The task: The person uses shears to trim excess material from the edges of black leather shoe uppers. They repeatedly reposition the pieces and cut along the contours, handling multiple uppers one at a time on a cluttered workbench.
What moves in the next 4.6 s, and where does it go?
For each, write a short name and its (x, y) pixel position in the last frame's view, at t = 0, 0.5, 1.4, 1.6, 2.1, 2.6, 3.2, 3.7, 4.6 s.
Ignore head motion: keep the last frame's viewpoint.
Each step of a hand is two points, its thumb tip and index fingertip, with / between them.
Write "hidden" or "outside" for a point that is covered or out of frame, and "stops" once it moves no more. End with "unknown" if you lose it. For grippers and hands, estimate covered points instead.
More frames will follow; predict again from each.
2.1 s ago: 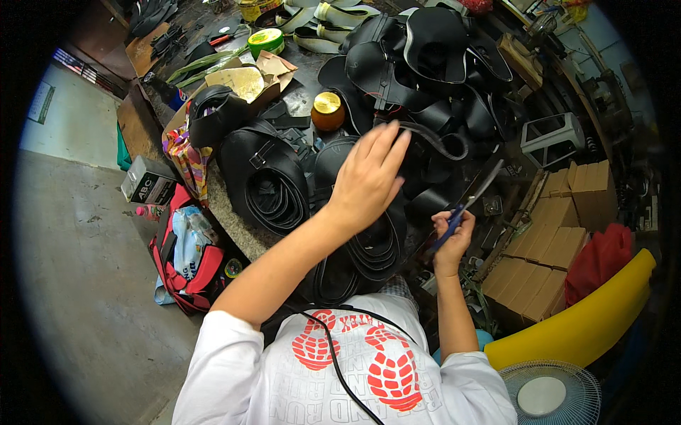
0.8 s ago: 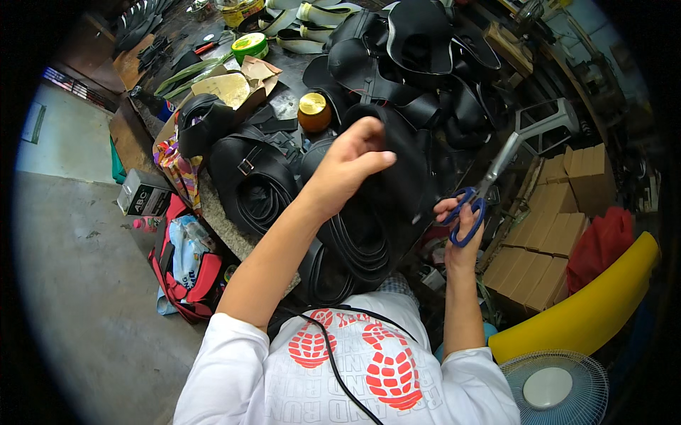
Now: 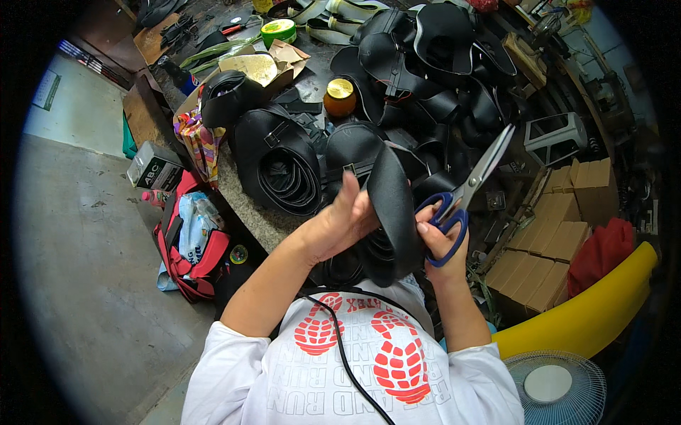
blue-handled shears: (466, 191) (428, 207) (422, 222) (421, 223) (452, 189) (403, 222) (394, 240) (378, 188) (461, 202)
black leather shoe upper with buckle: (392, 212) (329, 168) (313, 178) (312, 178) (363, 211) (327, 243) (319, 255) (335, 240) (348, 229)
left hand: (371, 178)/(407, 183) (394, 214)/(388, 197) (345, 222)/(361, 211) (342, 220)/(357, 209) (366, 268)/(373, 253) (326, 209)/(329, 189) (338, 218)/(339, 207) (364, 286)/(372, 276) (392, 289)/(385, 281)
right hand: (418, 227)/(431, 201) (419, 241)/(409, 223) (423, 250)/(429, 241) (421, 249)/(428, 244) (413, 236)/(425, 202) (398, 260)/(403, 241) (395, 272)/(400, 257) (369, 246)/(370, 204) (439, 230)/(440, 215)

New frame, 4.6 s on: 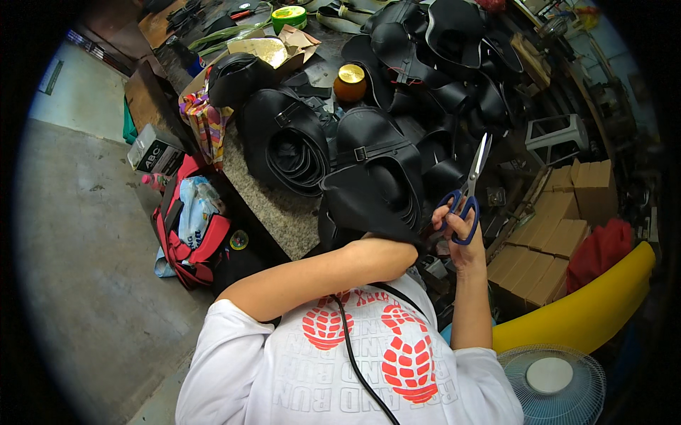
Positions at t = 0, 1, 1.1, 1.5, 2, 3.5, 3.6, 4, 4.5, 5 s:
blue-handled shears: (469, 189) (458, 200) (462, 191) (440, 177) (474, 166) (476, 155) (477, 154) (472, 147) (483, 148) (469, 146)
black leather shoe upper with buckle: (362, 207) (401, 190) (391, 177) (386, 158) (371, 134) stops
black leather shoe upper with buckle: (441, 161) (441, 161) (441, 161) (441, 161) (452, 148) (416, 142) (414, 143) (409, 151) (403, 127) (359, 164)
left hand: (399, 274)/(392, 266) (370, 202)/(374, 170) (355, 180)/(363, 156) (399, 211)/(407, 172) (446, 185)/(440, 163) (393, 197)/(405, 178) (394, 199)/(406, 181) (400, 201)/(409, 185) (397, 177)/(398, 154) (389, 225)/(387, 193)
right hand: (448, 216)/(448, 201) (428, 223)/(446, 210) (426, 209)/(445, 199) (415, 188)/(434, 185) (469, 172)/(472, 181) (482, 167)/(481, 173) (482, 168)/(484, 173) (475, 158)/(484, 165) (484, 166)/(479, 168) (411, 184)/(434, 157)

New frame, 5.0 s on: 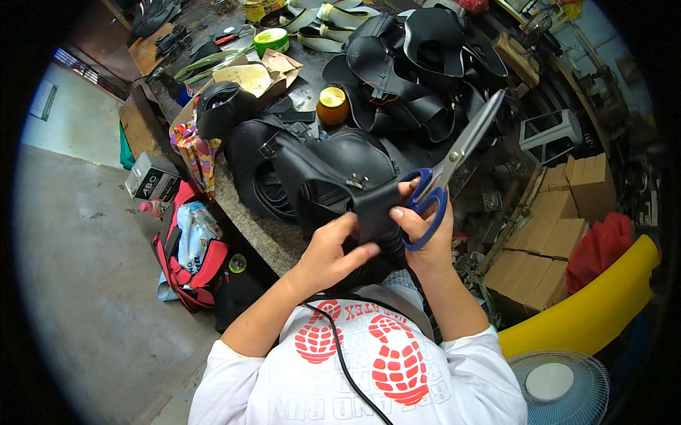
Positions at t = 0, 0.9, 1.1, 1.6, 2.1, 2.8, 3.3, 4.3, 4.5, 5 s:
blue-handled shears: (447, 167) (451, 169) (424, 188) (385, 231) (398, 234) (436, 195) (455, 205) (417, 169) (435, 164) (465, 166)
black leather shoe upper with buckle: (335, 197) (370, 225) (354, 240) (298, 211) (320, 208) (335, 237) (359, 211) (366, 181) (376, 184) (376, 184)
left hand: (373, 250)/(370, 218) (358, 265)/(352, 244) (354, 225)/(365, 216) (319, 198)/(321, 205) (350, 218)/(334, 227) (379, 263)/(378, 236) (404, 300)/(406, 289) (390, 212)/(385, 179) (388, 192)/(383, 165) (438, 99)/(422, 92)
right hand: (389, 211)/(412, 181) (409, 217)/(423, 191) (386, 235)/(405, 205) (388, 265)/(391, 247) (396, 250)/(396, 244) (413, 248)/(412, 221) (433, 232)/(441, 220) (396, 193)/(413, 179) (413, 186)/(429, 177) (439, 186)/(453, 178)

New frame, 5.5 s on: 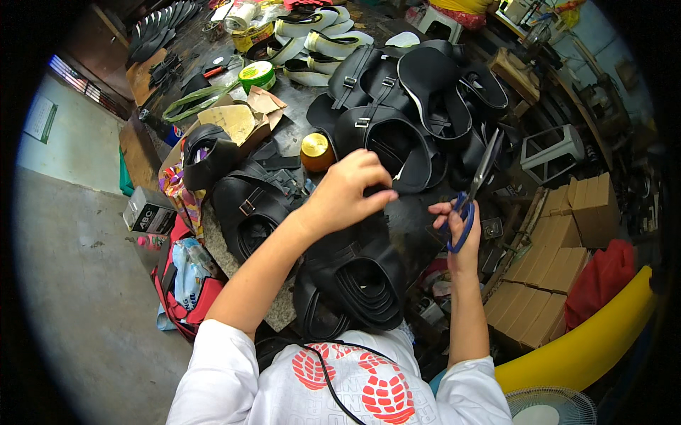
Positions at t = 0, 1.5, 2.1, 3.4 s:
blue-handled shears: (472, 191) (438, 158) (396, 247) (402, 275)
black leather shoe upper with red thread: (381, 138) (377, 199) (306, 232) (316, 267)
left hand: (393, 197)/(384, 184) (351, 279)/(355, 263) (331, 238)/(343, 231) (335, 258)/(345, 248)
right hand: (452, 207)/(452, 200) (410, 200)/(412, 170) (378, 285)/(390, 266) (384, 308)/(396, 290)

